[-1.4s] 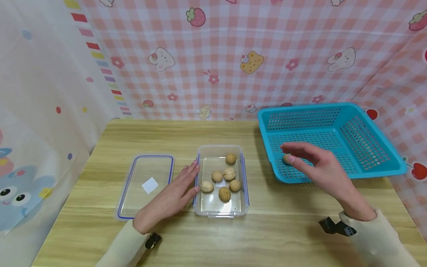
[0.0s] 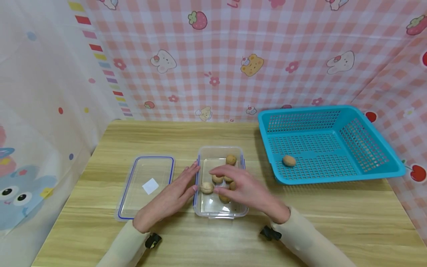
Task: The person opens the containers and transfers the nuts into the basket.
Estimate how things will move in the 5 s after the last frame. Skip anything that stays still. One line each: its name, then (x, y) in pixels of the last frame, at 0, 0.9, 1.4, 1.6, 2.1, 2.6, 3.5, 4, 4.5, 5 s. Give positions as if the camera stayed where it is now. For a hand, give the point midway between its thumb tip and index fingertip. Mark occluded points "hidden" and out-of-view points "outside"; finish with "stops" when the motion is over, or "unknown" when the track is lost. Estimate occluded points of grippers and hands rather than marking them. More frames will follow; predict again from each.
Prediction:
pale cream walnut: (207, 188) (207, 188) (207, 188) (207, 188) (208, 191) (210, 188) (236, 174) (264, 160) (294, 136) (300, 124)
right hand: (211, 180) (203, 184) (203, 186) (203, 187) (204, 188) (206, 185) (233, 172) (259, 160) (288, 137) (292, 123)

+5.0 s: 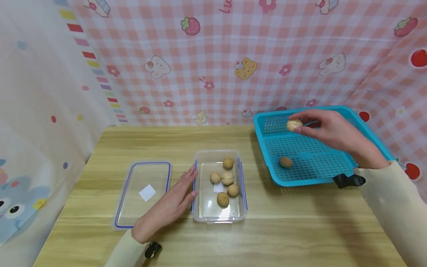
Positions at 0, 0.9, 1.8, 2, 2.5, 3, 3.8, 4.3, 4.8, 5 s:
pale cream walnut: (294, 125) (281, 127) (279, 141) stops
right hand: (287, 125) (275, 127) (273, 140) (272, 142) (273, 142) (277, 131) (279, 127) (271, 146) (249, 165) (241, 172)

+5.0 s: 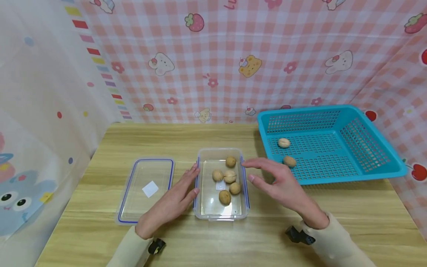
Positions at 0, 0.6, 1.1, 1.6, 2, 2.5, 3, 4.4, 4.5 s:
golden brown walnut: (225, 197) (225, 197) (225, 197) (225, 197) (224, 198) (224, 199) (223, 196) (243, 175) (247, 172)
right hand: (243, 171) (226, 184) (219, 190) (218, 194) (219, 196) (219, 197) (219, 194) (240, 174) (244, 171)

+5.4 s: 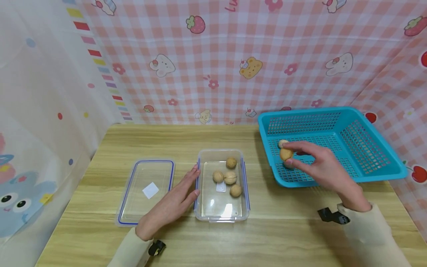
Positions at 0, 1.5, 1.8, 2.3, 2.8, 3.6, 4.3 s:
golden brown walnut: (286, 154) (301, 147) (301, 149) (299, 153) (299, 157) stops
right hand: (281, 154) (294, 145) (293, 147) (292, 151) (291, 155) (292, 155) (300, 147)

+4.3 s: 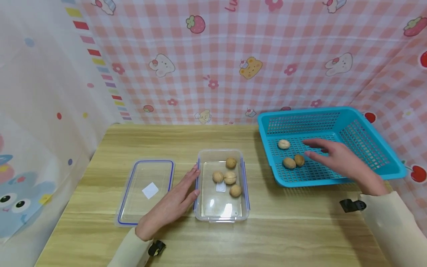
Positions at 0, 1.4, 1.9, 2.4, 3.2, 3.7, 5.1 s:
right hand: (299, 147) (263, 164) (243, 170) (225, 170) (213, 170) (211, 172) (214, 176)

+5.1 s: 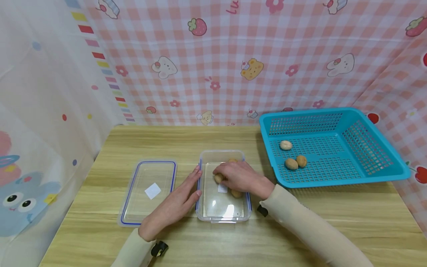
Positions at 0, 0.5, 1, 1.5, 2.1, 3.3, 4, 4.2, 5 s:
light tan walnut: (219, 178) (220, 174) (226, 170) (236, 168) (261, 159) (297, 136) (303, 126) (301, 124) (300, 130)
right hand: (216, 176) (217, 172) (223, 170) (234, 168) (257, 159) (291, 135) (296, 125) (294, 123) (294, 130)

